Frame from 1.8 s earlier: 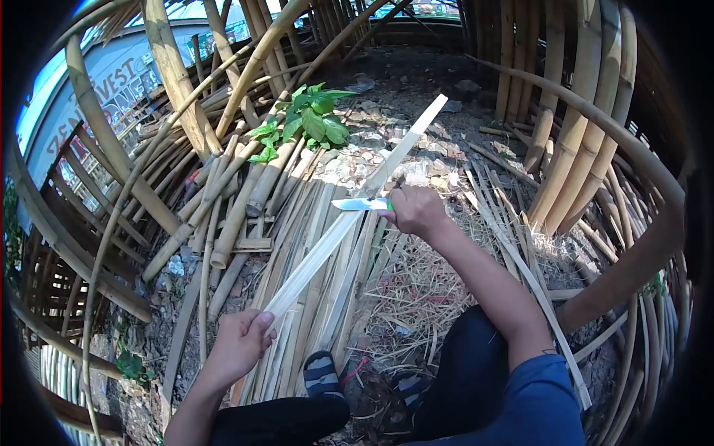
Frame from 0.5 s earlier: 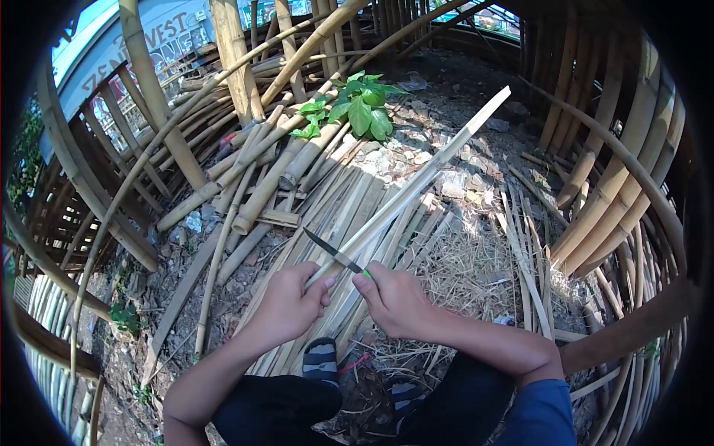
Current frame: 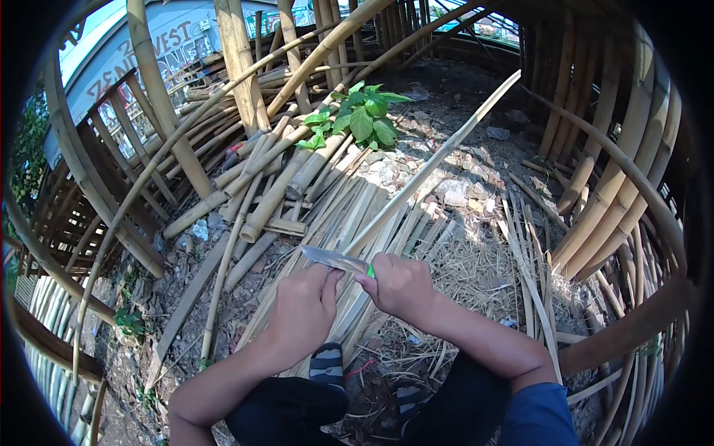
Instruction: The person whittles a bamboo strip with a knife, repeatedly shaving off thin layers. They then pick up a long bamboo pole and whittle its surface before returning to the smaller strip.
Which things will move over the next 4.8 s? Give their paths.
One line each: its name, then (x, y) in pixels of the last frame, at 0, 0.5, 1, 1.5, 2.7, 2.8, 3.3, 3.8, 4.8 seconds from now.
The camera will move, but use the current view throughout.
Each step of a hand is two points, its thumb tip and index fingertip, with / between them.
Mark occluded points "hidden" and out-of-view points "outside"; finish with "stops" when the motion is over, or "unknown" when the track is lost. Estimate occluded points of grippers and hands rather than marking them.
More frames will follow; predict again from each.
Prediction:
long thin bamboo strip: (413, 184) (416, 174) (392, 169) (417, 180) (411, 193) (410, 192) (409, 193) (409, 199) (403, 192)
knife with green handle: (356, 265) (353, 263) (418, 199) (379, 231) (436, 203) (433, 204) (426, 191) stops
left hand: (334, 274)/(330, 279) (330, 271)/(327, 274) (312, 276)/(312, 268) (326, 280)/(326, 269) (317, 290)/(312, 298) (314, 291)/(310, 298) (312, 294)/(311, 290) (312, 297)/(312, 295) (309, 290)/(308, 291)
right hand: (354, 276)/(381, 272) (359, 270)/(381, 274) (412, 218)/(426, 230) (378, 245)/(396, 251) (428, 215)/(447, 224) (433, 215)/(448, 226) (406, 226)/(428, 229) (410, 217)/(428, 222) (425, 197)/(438, 207)

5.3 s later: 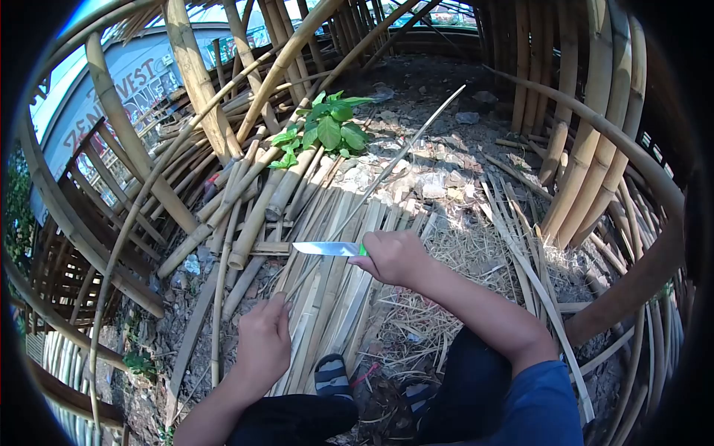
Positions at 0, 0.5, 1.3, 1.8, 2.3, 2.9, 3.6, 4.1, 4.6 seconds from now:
long thin bamboo strip: (359, 206) (361, 204) (357, 200) (356, 201) (358, 191) (364, 192) stops
knife with green handle: (347, 249) (385, 192) (394, 194) (388, 188) (400, 175) (396, 178) (403, 166) (394, 170) (421, 169)
left hand: (285, 309)/(284, 308) (286, 306)/(285, 304) (282, 305)/(282, 300) (282, 308)/(283, 299) (276, 308)/(276, 295) (277, 308)/(277, 293) (282, 303)/(279, 308) (280, 308)/(279, 300) (282, 310)/(280, 299)
right hand: (360, 241)/(384, 234) (392, 190)/(392, 225) (396, 203)/(406, 212) (402, 192)/(408, 212) (415, 180)/(418, 203) (409, 185)/(422, 207) (414, 179)/(415, 200) (402, 183)/(408, 206) (414, 188)/(418, 198)

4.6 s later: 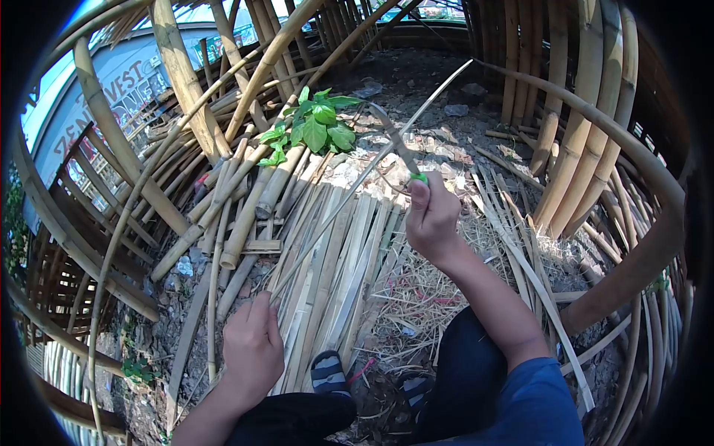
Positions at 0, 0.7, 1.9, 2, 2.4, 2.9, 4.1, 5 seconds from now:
long thin bamboo strip: (356, 185) (360, 188) (353, 187) (352, 187) (355, 191) (354, 197) (352, 204) (349, 210)
knife with green handle: (408, 161) (390, 164) (378, 173) (384, 174) (343, 243) (381, 176) (370, 196) (376, 194)
left hand: (272, 308)/(270, 297) (274, 308)/(272, 300) (272, 305)/(270, 306) (274, 303)/(272, 303) (274, 301)/(271, 302) (277, 302)/(274, 302) (277, 305)/(274, 306) (274, 310)/(272, 312)
right hand: (402, 180)/(407, 191) (403, 180)/(407, 194) (378, 191)/(396, 201) (396, 167)/(392, 205) (354, 243)/(373, 233) (393, 171)/(386, 209) (375, 210)/(389, 222) (365, 235)/(383, 229)

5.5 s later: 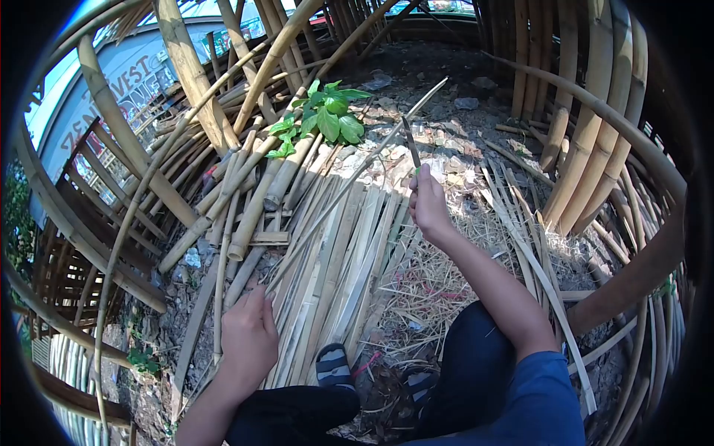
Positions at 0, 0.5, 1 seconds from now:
long thin bamboo strip: (344, 190) (345, 201) (342, 205)
right hand: (424, 164)/(412, 187) (417, 164)/(430, 173) (407, 179)/(424, 189)

